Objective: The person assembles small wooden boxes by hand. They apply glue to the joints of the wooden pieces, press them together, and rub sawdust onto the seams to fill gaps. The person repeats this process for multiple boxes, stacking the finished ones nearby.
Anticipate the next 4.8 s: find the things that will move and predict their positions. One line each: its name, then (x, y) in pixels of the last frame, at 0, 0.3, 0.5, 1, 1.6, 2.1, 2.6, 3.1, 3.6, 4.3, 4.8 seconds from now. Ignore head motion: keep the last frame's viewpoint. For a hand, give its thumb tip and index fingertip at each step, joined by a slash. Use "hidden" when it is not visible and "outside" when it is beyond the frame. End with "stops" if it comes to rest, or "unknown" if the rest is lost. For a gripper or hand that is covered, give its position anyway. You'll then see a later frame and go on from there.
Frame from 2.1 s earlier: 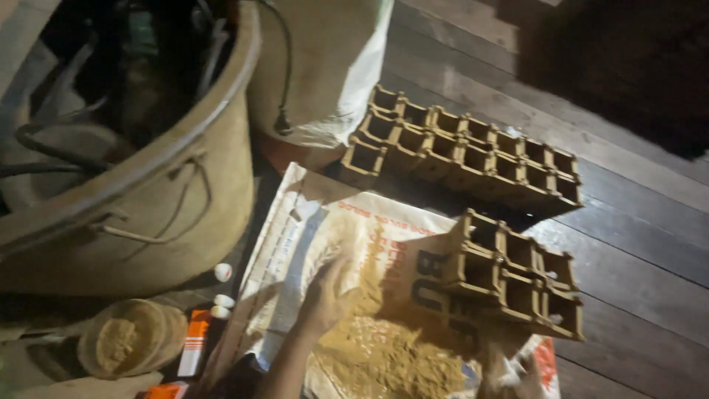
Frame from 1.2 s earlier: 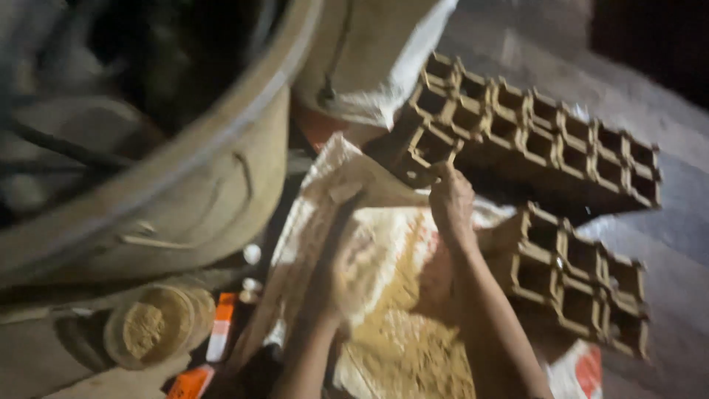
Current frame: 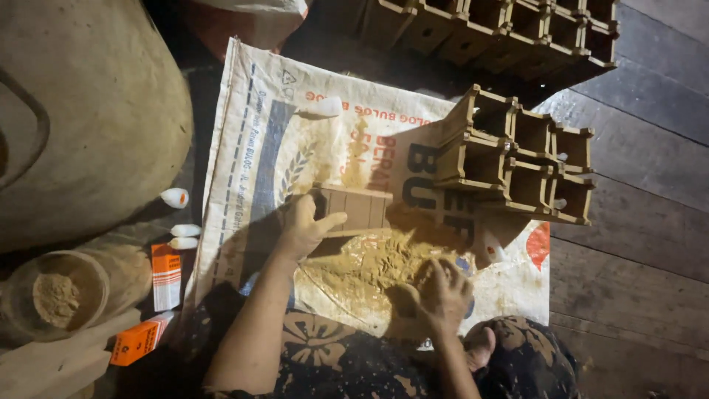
small wooden box: (352, 211) (359, 226) (370, 233) (372, 236) (377, 235) (375, 235) (378, 235) (382, 236) (374, 233) (377, 231) (386, 235)
left hand: (344, 218)/(326, 217) (346, 212)/(323, 236) (353, 222)/(340, 230) (357, 229)/(347, 238) (362, 236)/(348, 246) (359, 240)/(353, 250) (364, 238)/(354, 260) (365, 239)/(348, 261) (368, 251)/(349, 258) (374, 259)/(359, 255) (373, 256)/(365, 254)
right hand: (402, 288)/(429, 259) (404, 258)/(407, 251) (411, 256)/(412, 255) (402, 246)/(411, 232) (404, 239)/(410, 233) (400, 242)/(414, 233) (396, 238)/(407, 227) (413, 252)/(416, 249) (390, 239)/(398, 233) (390, 232)/(402, 223) (422, 251)/(425, 252)

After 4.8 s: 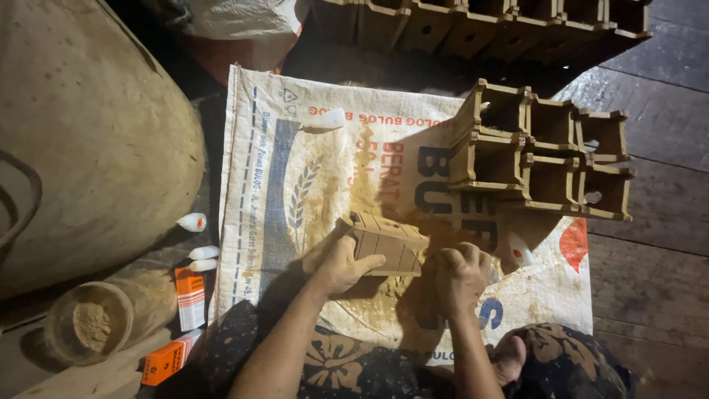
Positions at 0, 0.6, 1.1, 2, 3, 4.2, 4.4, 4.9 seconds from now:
small wooden box: (389, 244) (379, 239) (382, 238) (390, 245) (378, 238) (372, 238) (372, 237) (390, 245)
left hand: (383, 263)/(376, 261) (385, 263)/(373, 266) (383, 264)/(373, 262) (387, 264)/(376, 261) (370, 264)/(362, 264) (366, 265)/(367, 259) (362, 268)/(367, 260) (384, 267)/(377, 243)
right hand: (440, 254)/(443, 255) (394, 240)/(408, 228) (395, 237)/(406, 223) (447, 258)/(450, 257) (388, 230)/(394, 221) (374, 229)/(380, 225) (375, 228)/(381, 218) (463, 260)/(463, 252)

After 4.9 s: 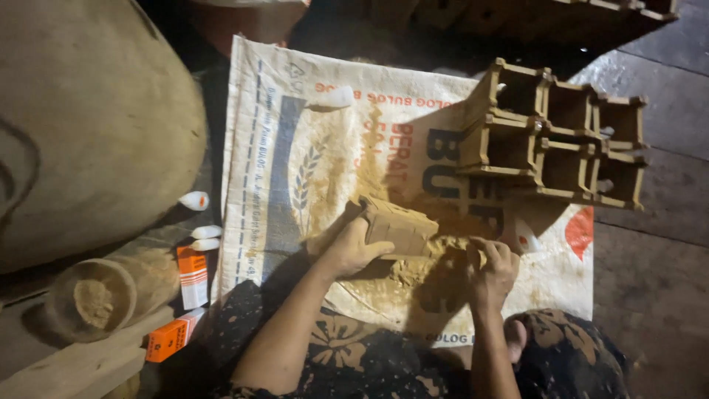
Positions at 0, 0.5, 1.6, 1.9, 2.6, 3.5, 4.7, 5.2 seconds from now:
small wooden box: (398, 229) (397, 230) (381, 225) (398, 229) (388, 226) (396, 230) stops
left hand: (391, 252)/(384, 228) (387, 253)/(381, 236) (368, 250)/(367, 246) (387, 250)/(375, 240) (392, 250)/(381, 242) (383, 251)/(379, 239) (392, 249)/(384, 238) (386, 252)/(380, 239)
right hand: (469, 247)/(470, 238) (450, 253)/(451, 252) (392, 206)/(393, 200) (451, 235)/(450, 229) (405, 215)/(406, 210) (441, 218)/(442, 215) (425, 217)/(433, 208) (443, 240)/(446, 243)

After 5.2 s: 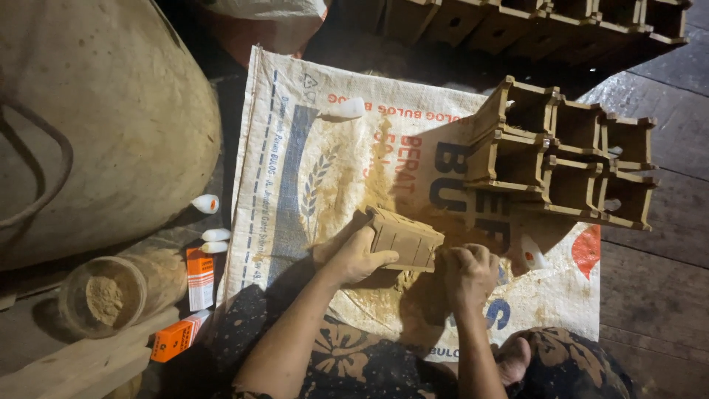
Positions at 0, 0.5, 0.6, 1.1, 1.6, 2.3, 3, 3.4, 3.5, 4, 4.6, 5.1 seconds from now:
small wooden box: (404, 241) (398, 239) (396, 238) (404, 241) (402, 240) (393, 235) (403, 238) (391, 234) (394, 235) (401, 238) (402, 246) (418, 321)
small white glue bottle: (532, 254) (532, 254) (532, 254) (532, 254) (532, 254) (532, 254) (532, 254) (532, 254) (532, 254) (538, 253) (543, 251) (523, 346)
left hand: (391, 260)/(386, 247) (393, 259)/(388, 242) (390, 260)/(386, 243) (392, 261)/(387, 245) (393, 259)/(386, 246) (381, 259)/(377, 256) (396, 252)/(385, 244) (392, 262)/(385, 247) (391, 261)/(386, 247) (395, 256)/(387, 241) (401, 264)/(389, 250) (397, 317)/(398, 311)
right hand: (448, 252)/(452, 254) (421, 225)/(427, 222) (416, 228)/(423, 220) (443, 227)/(445, 218) (452, 241)/(452, 244) (396, 217)/(404, 205) (448, 255)/(452, 254) (409, 222)/(414, 221) (409, 217)/(415, 210) (442, 224)/(446, 221) (530, 262)/(544, 255) (504, 347)/(511, 325)

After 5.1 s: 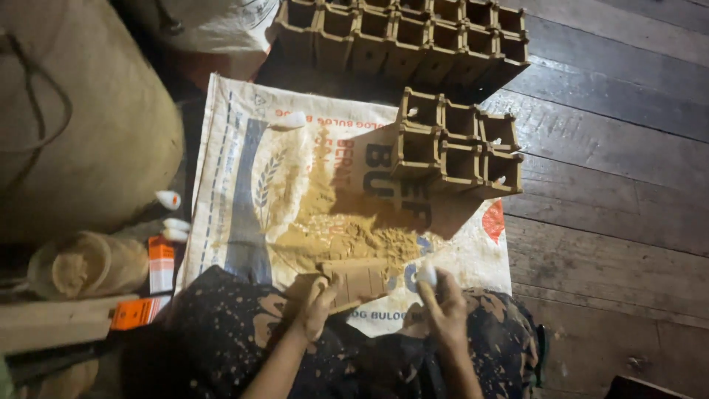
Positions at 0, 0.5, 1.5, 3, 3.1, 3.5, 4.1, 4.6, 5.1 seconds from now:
small white glue bottle: (429, 275) (376, 303) (368, 311) (371, 300) (371, 298) (348, 282) (356, 287) (349, 280) (343, 279)
left hand: (335, 275)/(341, 278) (331, 270)/(332, 266) (356, 292)/(338, 281) (348, 294)/(336, 288) (347, 295)/(336, 290) (324, 273)/(338, 282) (325, 270)/(362, 275) (329, 271)/(357, 280) (327, 272)/(362, 275)
right hand: (420, 285)/(426, 270) (386, 313)/(384, 303) (367, 320)/(374, 307) (369, 311)/(377, 296) (371, 309)/(378, 294) (353, 288)/(357, 276) (365, 292)/(367, 283) (351, 287)/(358, 276) (350, 283)/(352, 274)

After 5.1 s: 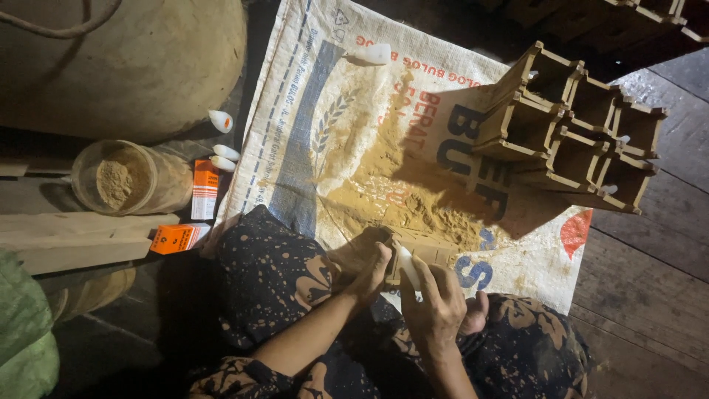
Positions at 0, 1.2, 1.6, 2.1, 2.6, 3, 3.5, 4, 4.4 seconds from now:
small white glue bottle: (408, 266) (426, 268) (433, 270) (439, 271) (446, 270) (451, 270) (458, 271) (469, 272) (507, 245)
left hand: (381, 243)/(417, 255) (385, 244)/(386, 262) (385, 245)/(412, 250) (383, 244)/(406, 241) (383, 243)/(399, 251) (384, 243)/(393, 234) (384, 242)/(392, 234) (384, 242)/(387, 232) (408, 237)/(413, 230)
right hand: (407, 266)/(414, 258) (421, 265)/(429, 261) (427, 266)/(436, 261) (433, 269)/(442, 260) (440, 268)/(450, 262) (448, 268)/(456, 262) (451, 266)/(463, 261) (463, 264)/(477, 262) (496, 242)/(510, 245)

